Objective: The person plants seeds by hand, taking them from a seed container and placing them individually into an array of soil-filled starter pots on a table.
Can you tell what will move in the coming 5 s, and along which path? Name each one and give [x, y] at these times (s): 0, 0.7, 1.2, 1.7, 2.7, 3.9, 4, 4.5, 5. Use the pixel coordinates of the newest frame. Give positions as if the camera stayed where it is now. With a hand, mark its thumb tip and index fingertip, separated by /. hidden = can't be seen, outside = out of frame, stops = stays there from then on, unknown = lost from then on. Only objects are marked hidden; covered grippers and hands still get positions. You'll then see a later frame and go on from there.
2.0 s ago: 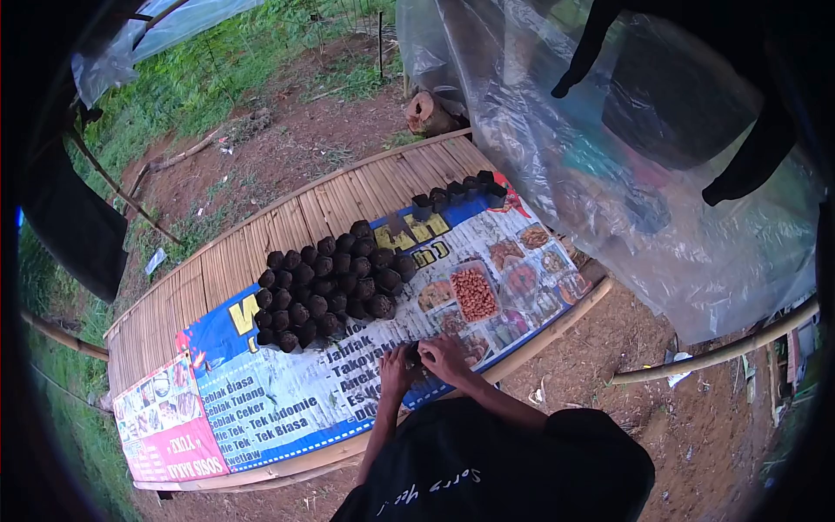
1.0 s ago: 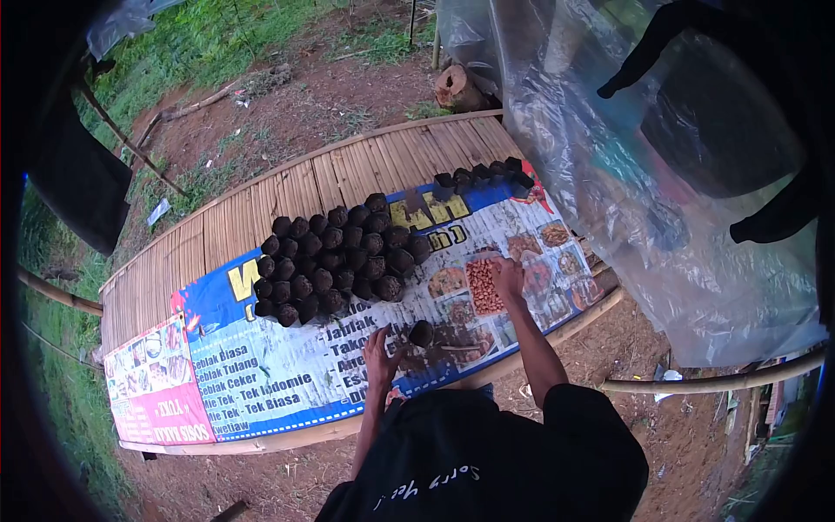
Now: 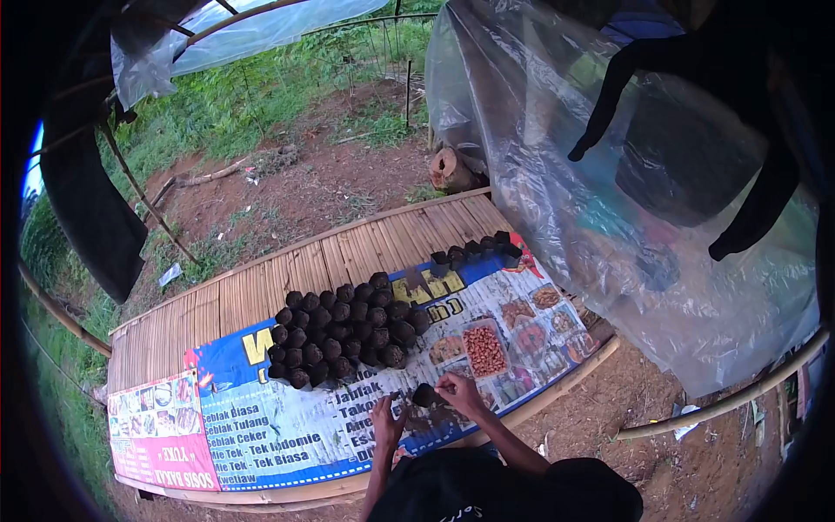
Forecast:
left hand: [409, 412]/[397, 395] [409, 407]/[404, 393] [418, 411]/[412, 387] [422, 406]/[416, 386] [413, 407]/[410, 392] [418, 407]/[410, 388] [416, 406]/[408, 386] [415, 410]/[402, 388] [424, 402]/[405, 385]
right hand: [437, 390]/[440, 387] [432, 401]/[433, 396] [424, 403]/[425, 400] [426, 390]/[428, 385] [425, 395]/[423, 391] [422, 395]/[424, 384] [421, 394]/[423, 382] [425, 392]/[430, 380] [461, 414]/[464, 406]

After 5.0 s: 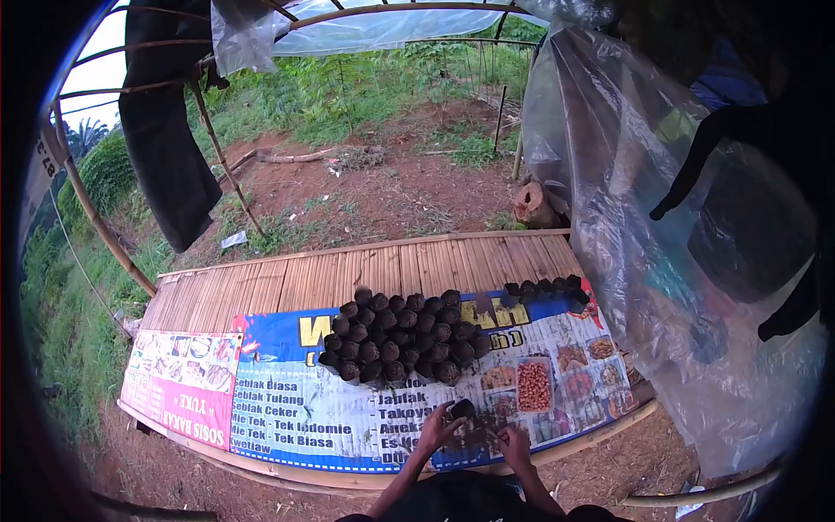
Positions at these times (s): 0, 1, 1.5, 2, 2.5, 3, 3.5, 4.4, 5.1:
left hand: [465, 422]/[451, 402] [455, 411]/[446, 411] [445, 419]/[440, 419] [445, 425]/[440, 424] [445, 423]/[440, 423] [447, 417]/[442, 418] [448, 416]/[441, 417] [440, 419]/[434, 418] [439, 423]/[434, 424]
right hand: [494, 441]/[499, 435] [471, 409]/[479, 413] [469, 418]/[474, 419] [467, 422]/[471, 421] [467, 421]/[471, 422] [469, 415]/[472, 416] [465, 418]/[472, 420] [462, 414]/[471, 416] [460, 421]/[465, 420]

